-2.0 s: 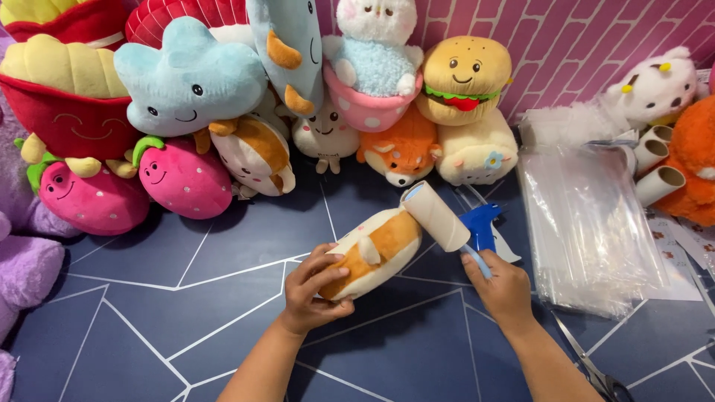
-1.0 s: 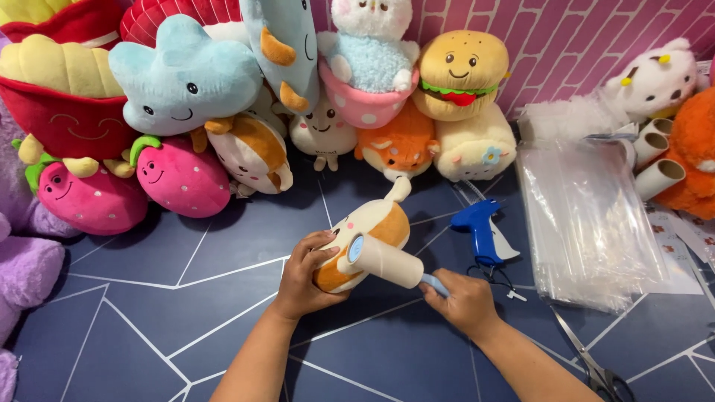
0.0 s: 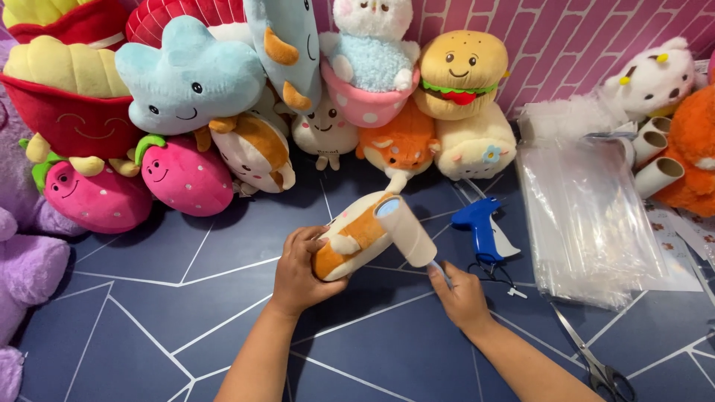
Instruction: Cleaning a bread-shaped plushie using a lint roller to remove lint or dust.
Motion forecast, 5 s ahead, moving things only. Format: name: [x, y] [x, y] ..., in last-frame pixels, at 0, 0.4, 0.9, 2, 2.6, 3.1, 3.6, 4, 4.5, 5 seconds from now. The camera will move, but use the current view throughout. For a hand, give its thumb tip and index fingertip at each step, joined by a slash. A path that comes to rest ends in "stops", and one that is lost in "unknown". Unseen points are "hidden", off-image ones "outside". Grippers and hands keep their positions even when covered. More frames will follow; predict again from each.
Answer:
bread slice plushie: [355, 236] [356, 227] [348, 243] [347, 242] [349, 239] [354, 237] [357, 241] [361, 244] [362, 243] [357, 265]
lint roller with blue handle: [411, 238] [427, 226] [408, 245] [408, 243] [406, 249] [414, 234] [423, 228] [407, 247] [423, 223] [407, 277]
left hand: [347, 277]/[325, 241] [344, 265]/[317, 242] [354, 275]/[326, 236] [348, 276]/[320, 241] [355, 279]/[312, 226] [349, 279]/[320, 239] [344, 284]/[333, 238] [343, 289]/[334, 245] [311, 308]/[333, 239] [341, 270]/[288, 216]
right hand: [432, 270]/[439, 289] [442, 258]/[443, 286] [431, 274]/[436, 285] [428, 274]/[438, 288] [430, 282]/[445, 292] [434, 269]/[444, 280] [437, 258]/[447, 279] [430, 271]/[440, 285] [441, 249]/[448, 273] [436, 284]/[452, 280]

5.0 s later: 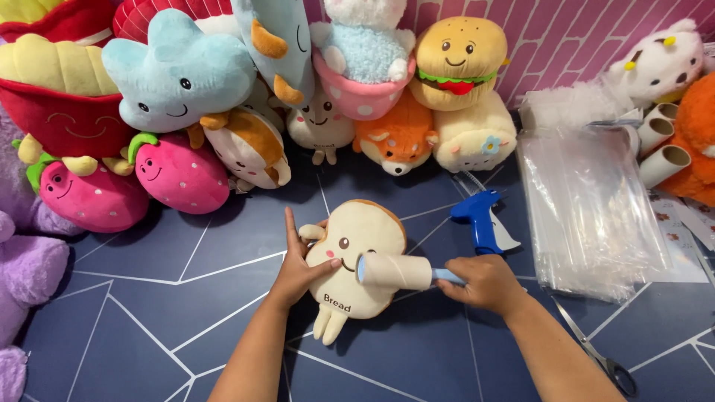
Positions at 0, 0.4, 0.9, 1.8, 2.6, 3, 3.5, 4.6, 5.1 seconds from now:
bread slice plushie: [356, 260] [358, 266] [363, 267] [361, 256] [360, 256] [347, 247] [350, 251] [366, 256] [371, 259]
lint roller with blue handle: [407, 272] [418, 239] [415, 233] [371, 304] [393, 253] [387, 259] [390, 256] [417, 233] [413, 235]
left hand: [339, 266]/[286, 212] [331, 250]/[326, 220] [330, 247]/[334, 224] [319, 244]/[325, 231] [314, 239]/[319, 234] [297, 236]/[302, 234] [321, 236]/[308, 236] [352, 269]/[318, 253] [362, 279]/[325, 261]
right hand: [435, 279]/[452, 274] [447, 263]/[464, 270] [442, 264]/[459, 269] [407, 312]/[430, 301] [422, 281]/[439, 281] [417, 280]/[435, 281] [418, 276]/[435, 279] [440, 266]/[459, 279] [438, 269]/[458, 281]

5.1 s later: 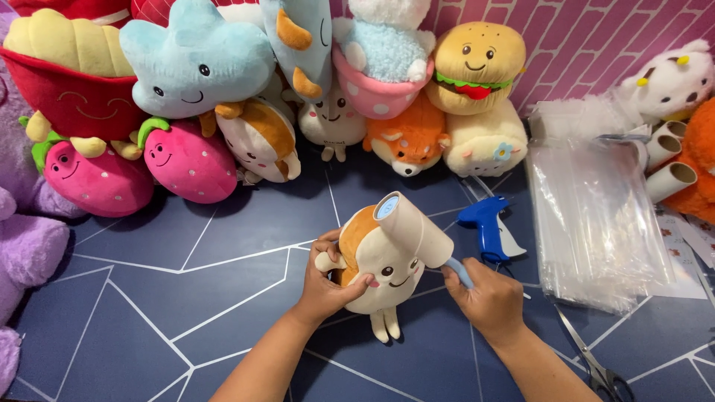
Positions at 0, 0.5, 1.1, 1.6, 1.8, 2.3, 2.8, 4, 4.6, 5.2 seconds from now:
bread slice plushie: [380, 259] [375, 253] [360, 240] [358, 237] [355, 235] [357, 235] [369, 240] stops
lint roller with blue handle: [422, 237] [424, 226] [404, 242] [413, 230] [392, 271] [394, 272] [385, 292] [394, 266] [419, 231] [420, 232]
left hand: [369, 279]/[334, 259] [355, 262]/[324, 249] [315, 230]/[312, 234] [314, 231]/[307, 233] [311, 231]/[305, 232] [314, 230]/[307, 230] [334, 232]/[315, 239] stops
right hand: [446, 272]/[465, 286] [442, 264]/[455, 273] [426, 271]/[447, 279] [434, 260]/[450, 273] [418, 285]/[439, 289] [424, 284]/[445, 287] [420, 299]/[442, 294] [423, 285]/[445, 286] [442, 261]/[459, 269] [443, 261]/[459, 272]

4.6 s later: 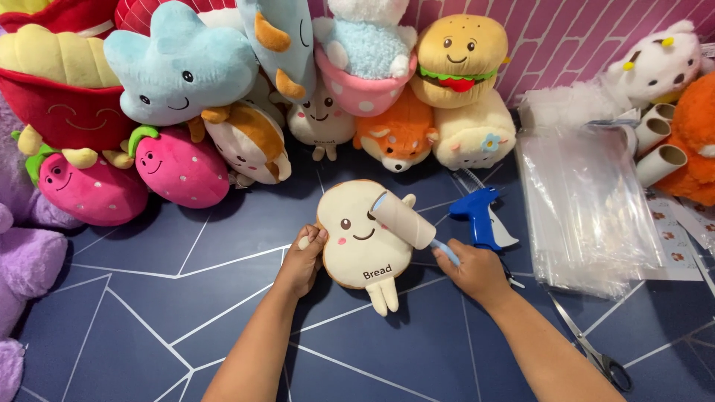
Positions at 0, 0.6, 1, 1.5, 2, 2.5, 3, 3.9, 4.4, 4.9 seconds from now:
bread slice plushie: [363, 234] [363, 236] [368, 239] [377, 244] [380, 245] [380, 246] [372, 237] [366, 236] [370, 242] [379, 246]
lint roller with blue handle: [411, 227] [413, 228] [417, 228] [426, 216] [406, 234] [395, 240] [368, 303] [397, 277] [406, 248] [408, 239]
left hand: [323, 228]/[311, 241] [324, 227]/[310, 241] [330, 228]/[312, 243] [338, 243]/[322, 258] [347, 252]/[329, 264] [343, 248]/[329, 262] [327, 232]/[314, 247] [327, 226]/[315, 239] [329, 233]/[313, 246] [336, 242]/[322, 254]
right hand: [435, 256]/[453, 263] [437, 255]/[453, 266] [440, 252]/[457, 266] [446, 249]/[464, 264] [434, 261]/[450, 270] [424, 269]/[443, 272] [403, 309]/[426, 298] [428, 280]/[453, 281] [434, 267]/[450, 270] [438, 267]/[454, 269]

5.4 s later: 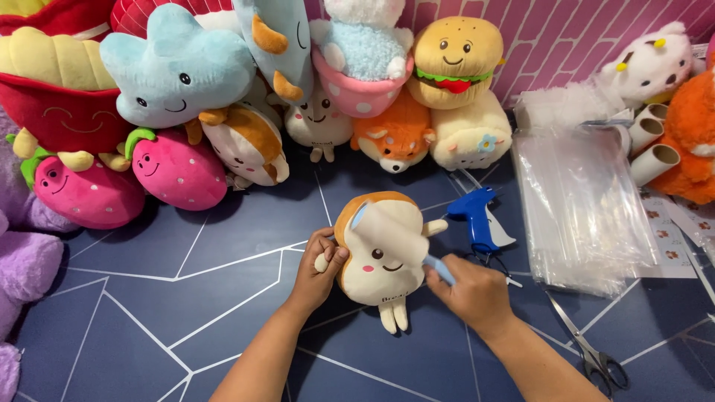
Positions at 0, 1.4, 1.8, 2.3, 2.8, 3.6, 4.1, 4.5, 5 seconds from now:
bread slice plushie: [380, 248] [375, 235] [356, 224] [364, 231] [358, 232] [345, 251] [357, 251] [352, 246] [352, 241]
lint roller with blue handle: [399, 240] [402, 235] [426, 224] [424, 222] [396, 254] [407, 229] [409, 225] [392, 279] [410, 233]
left hand: [342, 248]/[329, 261] [373, 267]/[340, 225] [349, 264]/[332, 222] [352, 264]/[343, 230] [340, 275]/[329, 223] [336, 273]/[320, 233] [331, 257]/[326, 236] [326, 256]/[320, 235] [339, 264]/[320, 233]
right hand: [428, 270]/[446, 276] [428, 259]/[447, 268] [443, 256]/[451, 254] [442, 257]/[456, 268] [423, 278]/[434, 281] [428, 258]/[439, 279] [431, 258]/[449, 278] [421, 293]/[432, 289] [431, 267]/[440, 270]

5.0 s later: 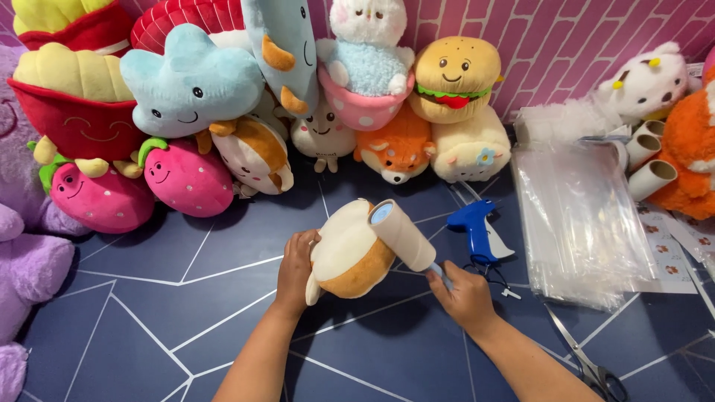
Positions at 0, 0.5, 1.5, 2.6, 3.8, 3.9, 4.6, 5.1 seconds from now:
bread slice plushie: [352, 249] [355, 229] [354, 241] [351, 249] [373, 253] [373, 253] [357, 250] [347, 243]
lint roller with blue handle: [409, 242] [389, 265] [415, 228] [409, 234] [388, 267] [398, 256] [410, 243] [411, 240]
left hand: [339, 272]/[320, 241] [342, 270]/[318, 237] [344, 287]/[346, 260] [327, 276]/[310, 236] [357, 285]/[341, 249] [356, 286]/[341, 249] [343, 281]/[328, 241] [325, 273]/[310, 236]
right hand: [430, 276]/[438, 280] [414, 287]/[428, 285] [434, 258]/[438, 285] [427, 267]/[434, 293] [419, 294]/[437, 299] [425, 287]/[440, 291] [426, 274]/[434, 286] [430, 277]/[437, 292]

